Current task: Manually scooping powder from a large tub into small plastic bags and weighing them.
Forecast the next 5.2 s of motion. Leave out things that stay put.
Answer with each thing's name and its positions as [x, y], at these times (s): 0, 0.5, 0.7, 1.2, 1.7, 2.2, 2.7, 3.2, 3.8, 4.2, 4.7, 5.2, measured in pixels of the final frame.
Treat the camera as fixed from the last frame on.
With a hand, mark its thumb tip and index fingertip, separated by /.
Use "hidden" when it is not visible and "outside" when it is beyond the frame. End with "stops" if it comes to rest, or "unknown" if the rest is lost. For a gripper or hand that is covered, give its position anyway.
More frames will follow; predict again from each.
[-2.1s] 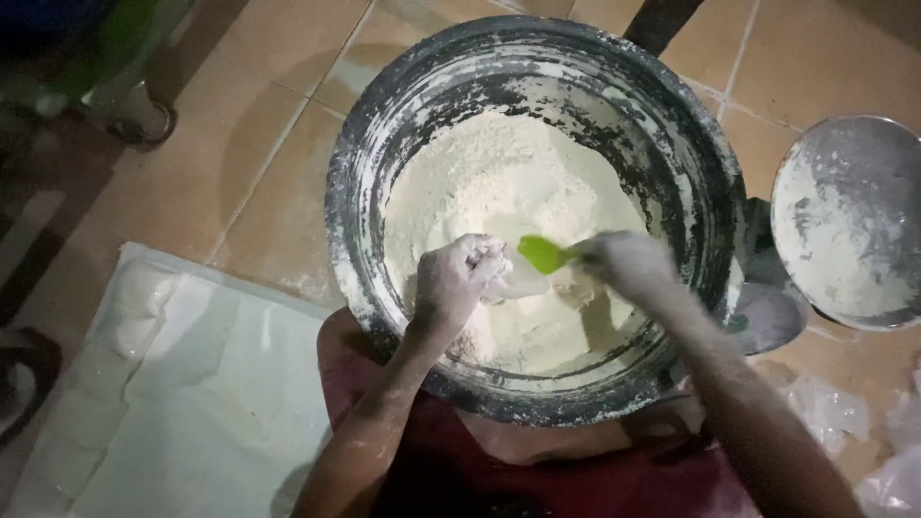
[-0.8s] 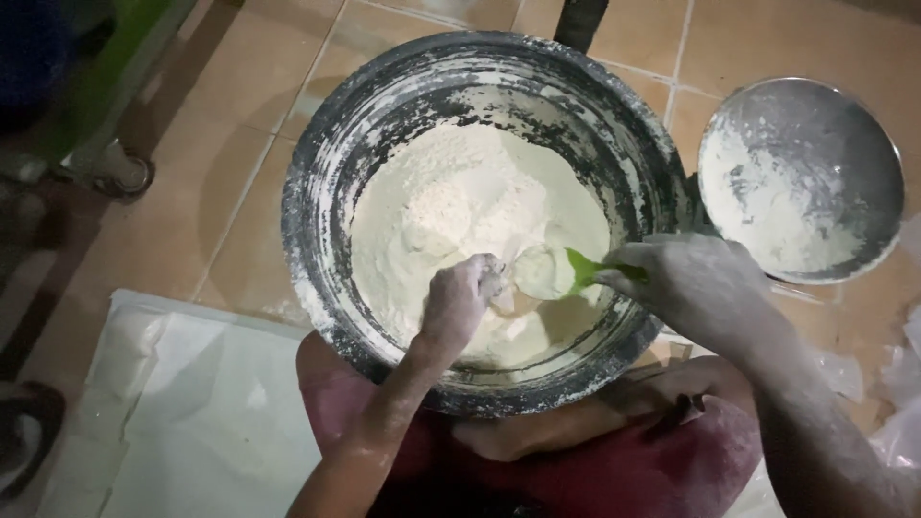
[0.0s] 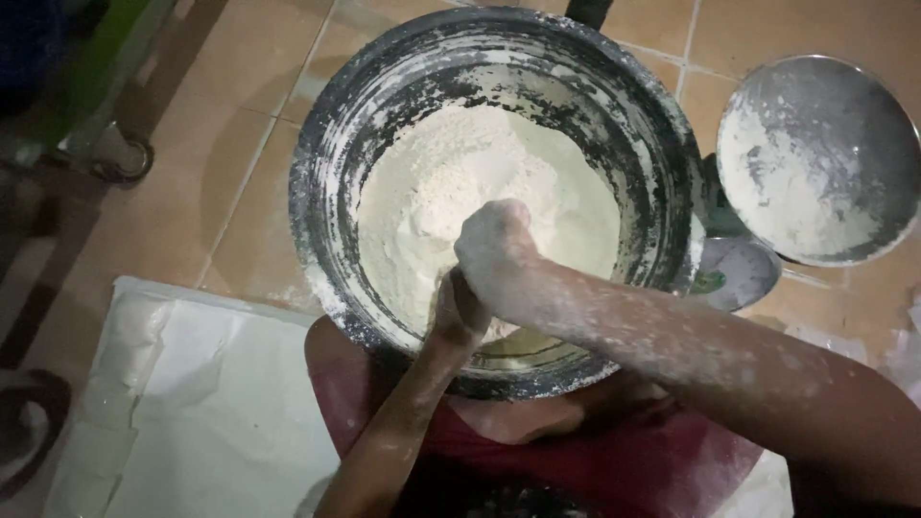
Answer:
green plastic scoop: [565, 250] [563, 245] [598, 244] [656, 260] [656, 260] [656, 260] [591, 253] [706, 236] outside outside outside [562, 286]
small clear plastic bag: [489, 309] [517, 274] [517, 274] [701, 219] [880, 193] [882, 176] [882, 176] [882, 176] [885, 195] [879, 192] [874, 182] [770, 173]
left hand: [497, 271]/[497, 263] [498, 280]/[495, 249] [501, 279]/[500, 261] [724, 139]/[679, 162] [904, 134]/[889, 148] [775, 113]/[767, 88] [451, 286]/[440, 268] [580, 264]/[580, 240] [854, 151]/[861, 142] [838, 154]/[863, 155] [841, 132]/[867, 104] [739, 142]/[748, 133]
right hand: [496, 253]/[499, 263] [588, 254]/[587, 228] [534, 287]/[540, 279] [784, 243]/[797, 246] outside [812, 272]/[809, 221] [591, 259]/[598, 255] [730, 261]/[726, 256] outside outside outside [596, 287]/[600, 273]

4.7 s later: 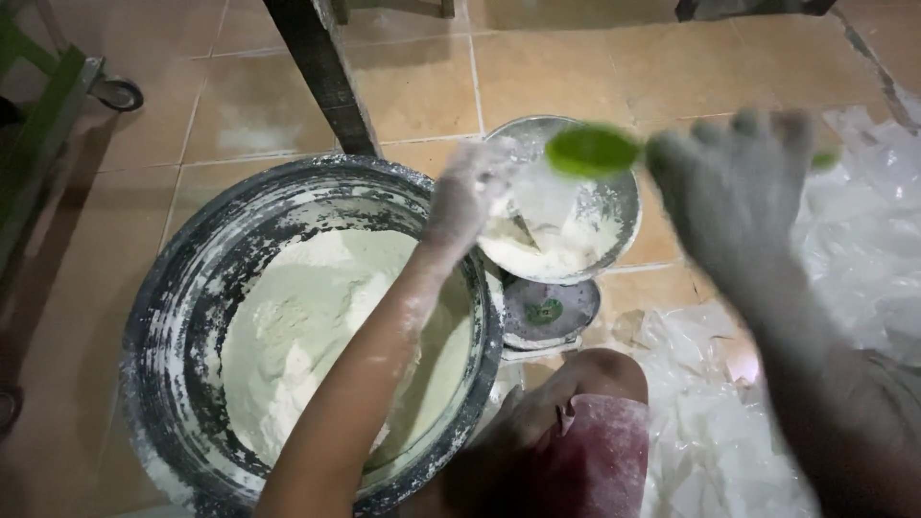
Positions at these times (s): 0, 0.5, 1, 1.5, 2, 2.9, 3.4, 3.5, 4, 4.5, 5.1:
green plastic scoop: [630, 151] [408, 366] [422, 380] stops
small clear plastic bag: [541, 201] [514, 209] [521, 206] [491, 222] [340, 282] outside outside outside outside hidden hidden
left hand: [508, 175]/[510, 152] [483, 195]/[489, 185] [519, 178]/[528, 175] [465, 191]/[467, 180] [336, 309]/[374, 284] outside outside outside outside outside [751, 478]/[742, 466]
right hand: [650, 146]/[674, 163] [431, 356]/[434, 340] [536, 234]/[531, 202] [536, 208]/[538, 204] [370, 265]/[367, 255] outside outside outside outside [571, 515]/[569, 497] outside/[742, 516]

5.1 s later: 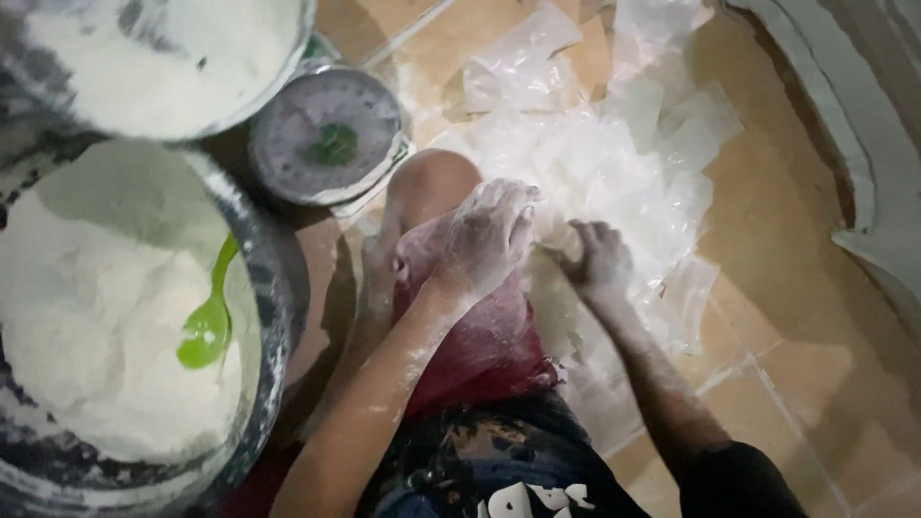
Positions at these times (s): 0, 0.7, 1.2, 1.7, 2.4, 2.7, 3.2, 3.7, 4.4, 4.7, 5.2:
green plastic scoop: [213, 309] [213, 309] [213, 309] [210, 311] [137, 277] [24, 265] [47, 295] [3, 311] outside [69, 267] [52, 289]
small clear plastic bag: [558, 242] [531, 240] [199, 294] [30, 493] [28, 411] [33, 408] [80, 365] [121, 359] [110, 342] [116, 357] [129, 357]
left hand: [532, 212]/[526, 202] [514, 227]/[487, 187] [82, 421]/[54, 405] outside outside outside outside outside outside outside outside
right hand: [558, 254]/[572, 227] [538, 230]/[542, 224] [122, 313]/[142, 304] [191, 301]/[162, 293] [130, 242]/[153, 240] [29, 263]/[12, 272] [61, 304]/[25, 278] outside/[5, 411] outside [78, 267]/[72, 255] [56, 289]/[44, 257]

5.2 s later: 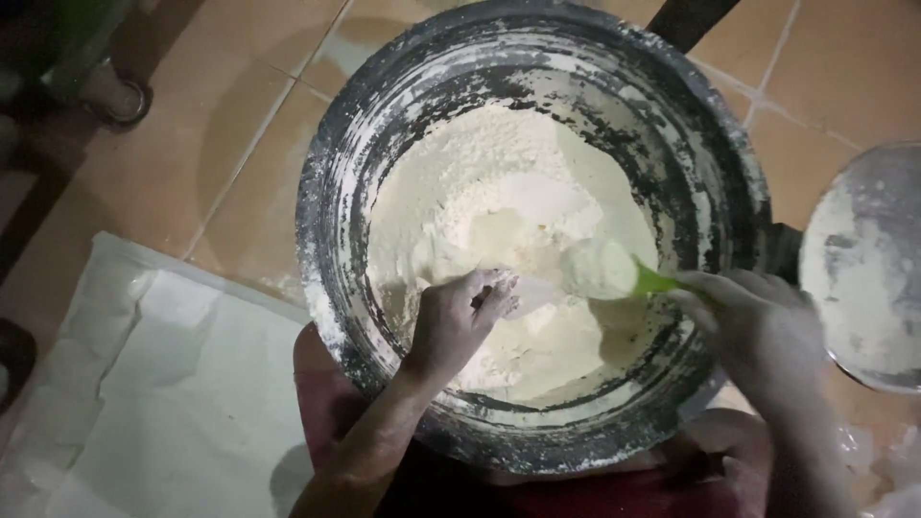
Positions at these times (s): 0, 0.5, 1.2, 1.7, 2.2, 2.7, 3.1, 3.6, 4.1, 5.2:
green plastic scoop: [642, 278] [576, 299] [609, 285] [656, 276] hidden hidden hidden [577, 290] [589, 285] outside
small clear plastic bag: [530, 295] [536, 287] [544, 277] [570, 286] outside [886, 276] [907, 281] [875, 283] [875, 283] [888, 288]
left hand: [509, 294]/[502, 273] [519, 288]/[510, 272] [512, 273]/[515, 271] [583, 271]/[571, 277] outside outside outside/[891, 210] [463, 274]/[455, 247] [479, 290]/[476, 266] outside
right hand: [675, 300]/[686, 281] [598, 314]/[605, 299] [633, 297]/[644, 287] [651, 319]/[648, 318] outside outside outside [603, 290]/[597, 263] [622, 305]/[627, 292] outside

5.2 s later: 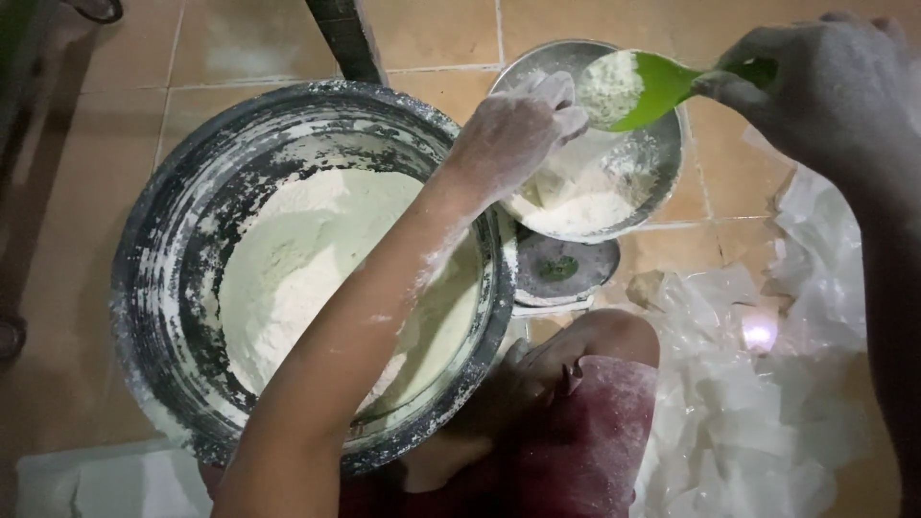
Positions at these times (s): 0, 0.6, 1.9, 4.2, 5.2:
green plastic scoop: [676, 85] [671, 101] [453, 255] stops
small clear plastic bag: [576, 161] [562, 153] [402, 201] outside hidden
left hand: [561, 115]/[562, 116] [513, 98]/[536, 78] [370, 169]/[383, 143] outside [705, 367]/[715, 353]
right hand: [710, 83]/[746, 70] [712, 97]/[731, 115] [475, 148]/[486, 146] [426, 388]/[422, 378] [740, 380]/[774, 373]

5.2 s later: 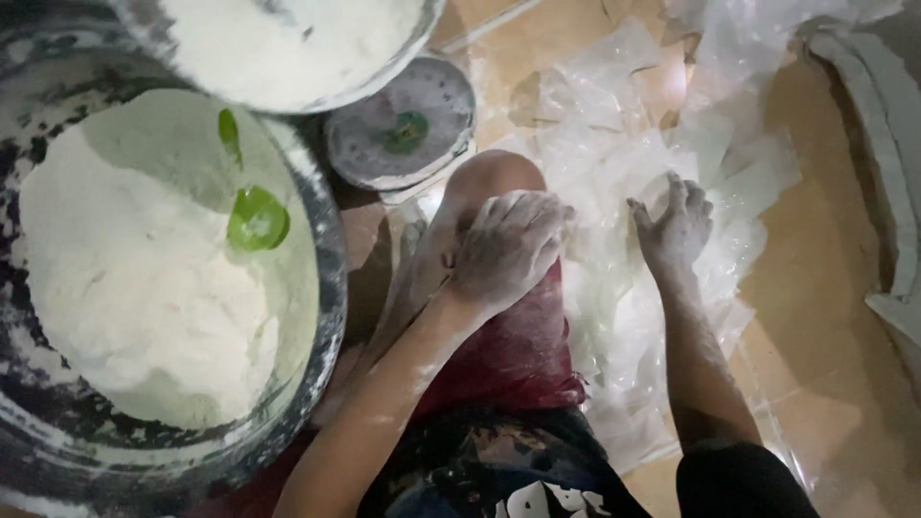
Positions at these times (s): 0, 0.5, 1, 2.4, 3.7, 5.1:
green plastic scoop: [247, 194] [247, 194] [247, 194] [247, 194] [254, 210] [193, 253]
small clear plastic bag: hidden [683, 200] [240, 248] [87, 349] outside [12, 411]
left hand: [558, 236]/[565, 215] [593, 225]/[586, 209] [214, 307]/[201, 272] [46, 380]/[34, 380] outside [3, 413]/[1, 406]
right hand: [631, 207]/[663, 186] [672, 218]/[671, 220] [272, 331]/[257, 317] [144, 350]/[164, 336] [261, 186]/[267, 171] [211, 252]/[212, 241]

